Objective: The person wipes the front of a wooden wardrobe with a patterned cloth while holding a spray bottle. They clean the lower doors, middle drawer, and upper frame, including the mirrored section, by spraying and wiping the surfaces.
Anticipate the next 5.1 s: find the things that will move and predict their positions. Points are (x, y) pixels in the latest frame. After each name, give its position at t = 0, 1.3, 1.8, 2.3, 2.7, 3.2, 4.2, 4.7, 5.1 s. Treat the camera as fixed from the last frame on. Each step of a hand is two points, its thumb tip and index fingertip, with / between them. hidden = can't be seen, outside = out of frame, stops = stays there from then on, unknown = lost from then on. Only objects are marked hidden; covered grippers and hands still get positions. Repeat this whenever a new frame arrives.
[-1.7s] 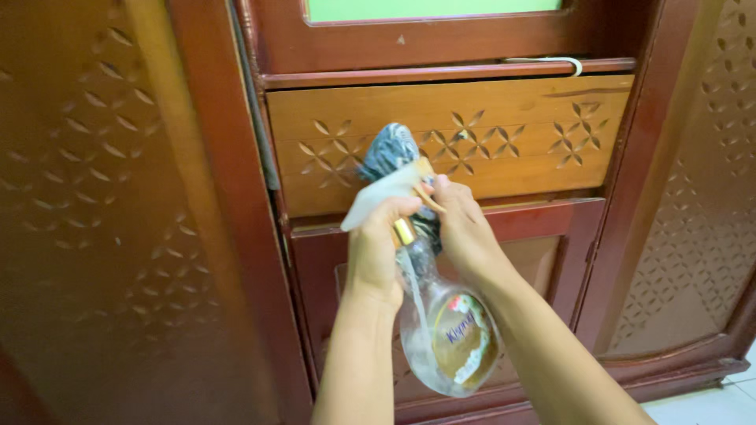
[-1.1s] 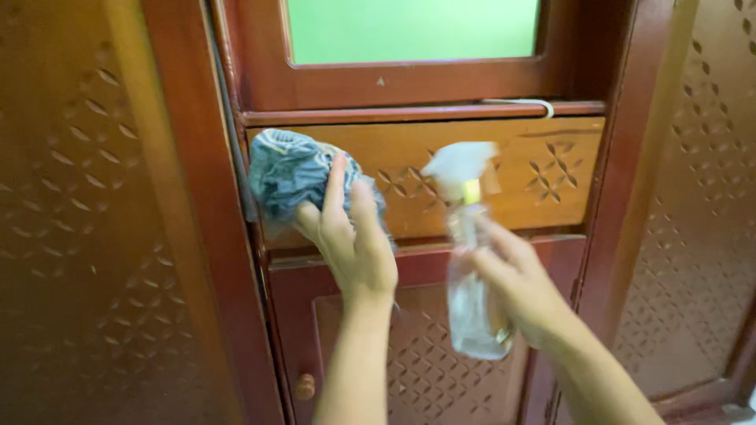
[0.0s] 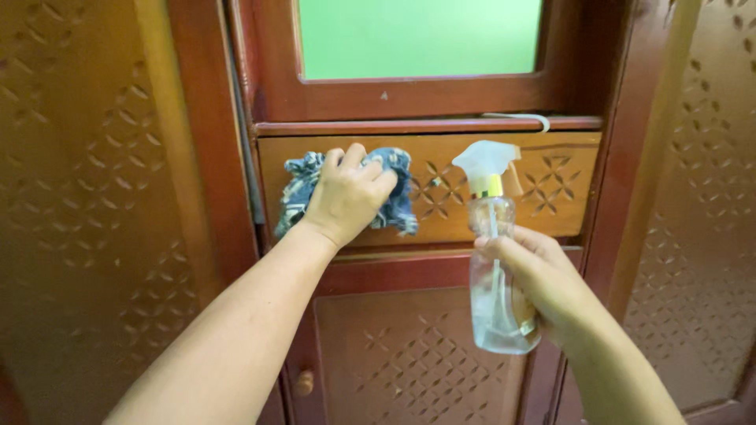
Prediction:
blue patterned cloth: (348, 191) (356, 150) (327, 167) (306, 165) (318, 125) (366, 141) (399, 199) (422, 210) (391, 225)
clear spray bottle: (499, 257) (526, 223) (497, 250) (493, 266) (499, 263) (511, 255) (526, 257) (523, 254) (517, 260)
left hand: (384, 182)/(384, 185) (367, 142)/(377, 119) (328, 178)/(344, 152) (310, 177)/(317, 149) (324, 145)/(332, 119) (364, 152)/(369, 123) (384, 205)/(398, 198) (413, 216)/(427, 208) (390, 223)/(399, 221)
right hand: (485, 245)/(481, 253) (509, 211)/(523, 194) (477, 247)/(512, 209) (474, 269)/(498, 227) (481, 268)/(505, 226) (492, 253)/(525, 217) (507, 254)/(543, 217) (503, 254)/(535, 217) (499, 262)/(520, 221)

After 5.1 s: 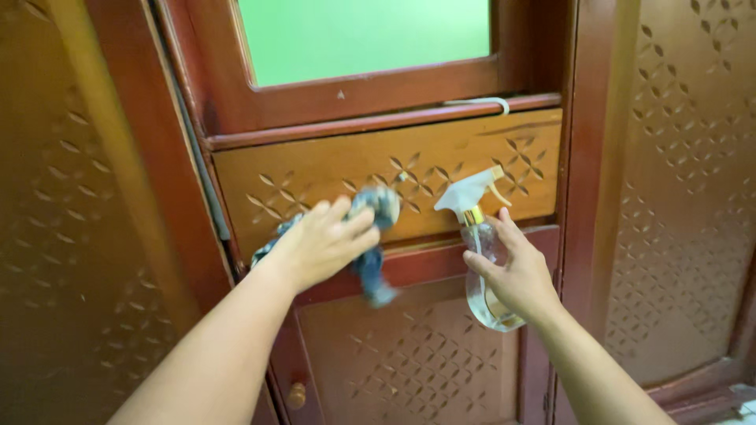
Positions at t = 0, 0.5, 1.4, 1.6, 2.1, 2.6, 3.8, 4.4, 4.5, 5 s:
blue patterned cloth: (354, 234) (316, 261) (435, 306) (440, 297) (453, 300) (476, 306) (550, 421) (542, 320) (532, 317) (439, 261)
clear spray bottle: (487, 254) (476, 255) (515, 337) (538, 360) (581, 389) (599, 397) outside outside stops
left hand: (353, 232)/(362, 229) (319, 269)/(331, 243) (428, 300)/(413, 270) (442, 291)/(413, 266) (446, 311)/(434, 261) (471, 311)/(463, 268) (541, 415)/(532, 379) (524, 310)/(523, 270) (500, 310)/(500, 277) (404, 287)/(395, 256)
right hand: (468, 258)/(486, 214) (462, 256)/(483, 216) (486, 304)/(483, 282) (505, 283)/(485, 264) (513, 298)/(490, 295) (524, 314)/(508, 306) outside (555, 280)/(517, 287) (530, 281)/(512, 271) (445, 282)/(444, 245)

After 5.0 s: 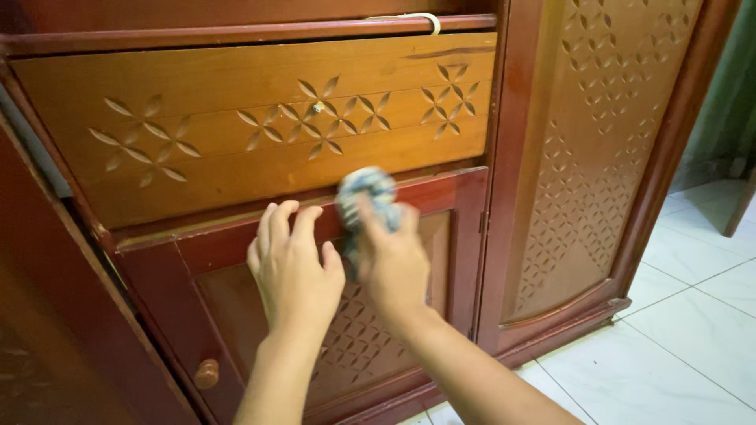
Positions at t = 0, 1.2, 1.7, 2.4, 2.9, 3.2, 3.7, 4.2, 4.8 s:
blue patterned cloth: (366, 213) (377, 224) (435, 220) (344, 235) (372, 227) (315, 254) (308, 249) (465, 205) (470, 197)
left hand: (330, 245)/(316, 211) (357, 268)/(340, 201) (355, 268)/(343, 196) (348, 270)/(323, 206) (284, 277)/(251, 226) (277, 277)/(250, 224) (273, 279)/(246, 229) (288, 290)/(254, 220) (309, 277)/(295, 217)
right hand: (374, 235)/(371, 194) (384, 241)/(392, 210) (429, 233)/(440, 216) (366, 242)/(361, 200) (390, 227)/(381, 186) (336, 242)/(330, 200) (318, 255)/(314, 217) (473, 196)/(482, 161) (478, 189)/(493, 168)

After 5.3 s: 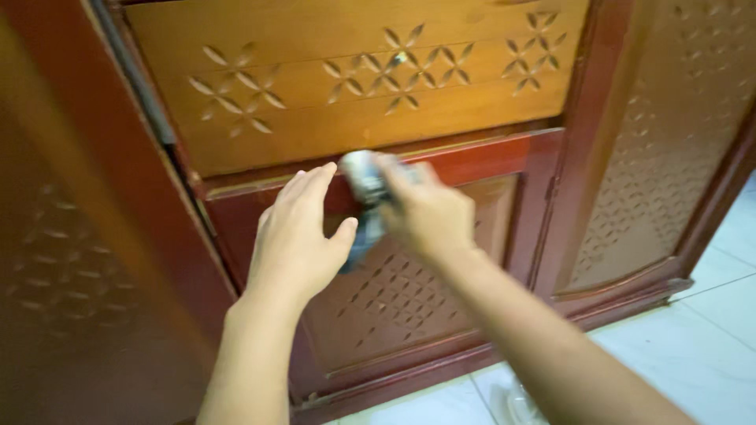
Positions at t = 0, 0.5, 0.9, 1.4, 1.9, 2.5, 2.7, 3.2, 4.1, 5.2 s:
blue patterned cloth: (366, 201) (264, 225) (386, 206) (268, 219) (287, 234) (253, 246) (263, 301) (281, 316) (312, 310) (298, 216)
left hand: (348, 223)/(328, 164) (227, 235)/(230, 197) (172, 257)/(181, 229) (239, 239)/(246, 214) (193, 248)/(200, 225) (177, 253)/(182, 238) (192, 251)/(199, 240) (220, 243)/(228, 230) (263, 234)/(269, 222) (226, 217)/(226, 211)
right hand: (389, 204)/(385, 160) (270, 249)/(266, 199) (386, 194)/(386, 158) (269, 248)/(260, 223) (296, 248)/(290, 192) (277, 264)/(237, 238) (274, 307)/(239, 289) (297, 300)/(269, 290) (319, 312)/(295, 283) (314, 234)/(312, 191)

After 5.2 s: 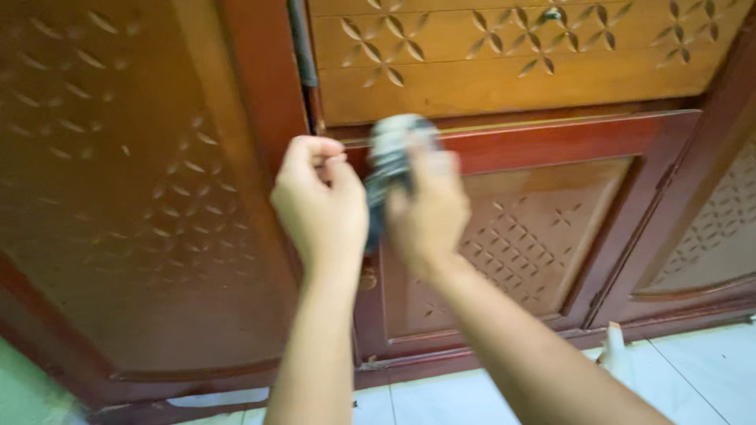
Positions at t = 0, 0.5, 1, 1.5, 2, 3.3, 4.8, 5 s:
blue patterned cloth: (392, 168) (571, 194) (513, 173) (569, 173) (629, 174) (650, 144) (586, 268) (658, 116)
left hand: (334, 156)/(336, 150) (367, 177)/(368, 172) (547, 149)/(548, 145) (560, 151)/(560, 148) (612, 149)/(606, 146) (629, 173)/(622, 163) (645, 178)/(639, 167) (642, 172)/(634, 161)
right hand: (404, 188)/(412, 142) (578, 178)/(609, 177) (520, 200)/(537, 180) (503, 196)/(517, 161) (633, 185)/(662, 153) (645, 148)/(696, 124) (587, 255)/(614, 242) (641, 142)/(680, 111)

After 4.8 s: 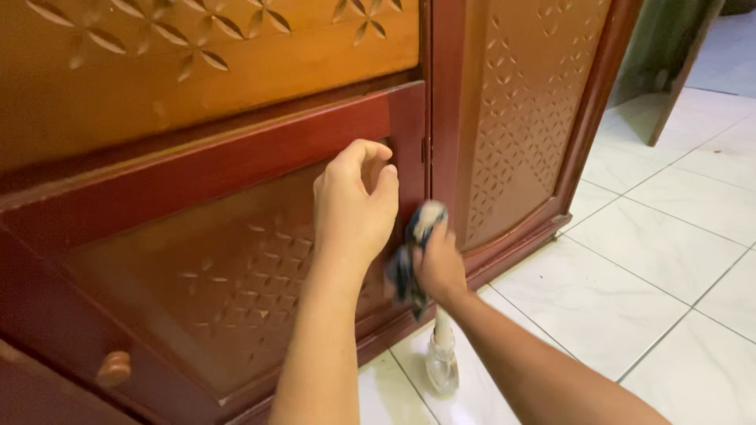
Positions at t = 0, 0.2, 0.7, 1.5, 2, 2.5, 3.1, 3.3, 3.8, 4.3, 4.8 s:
blue patterned cloth: (413, 254) (409, 85) (421, 170) (398, 62) (416, 196) (402, 299) (412, 275) (405, 278) (377, 239) (231, 217) (202, 266)
left hand: (389, 165)/(383, 153) (385, 159)/(378, 146) (360, 170)/(353, 160) (379, 172)/(372, 160) (386, 214)/(381, 203) (369, 241)/(365, 228) (335, 278)/(343, 269) (288, 263)/(305, 249) (251, 288)/(261, 261) (51, 324)/(52, 308) outside
right hand: (411, 240)/(431, 219) (406, 116)/(424, 75) (420, 183)/(443, 143) (400, 107)/(418, 56) (411, 201)/(432, 180) (409, 267)/(424, 252) (400, 284)/(435, 275) (397, 281)/(419, 270) (357, 229)/(383, 219) (209, 251)/(220, 241) (186, 256)/(199, 228)

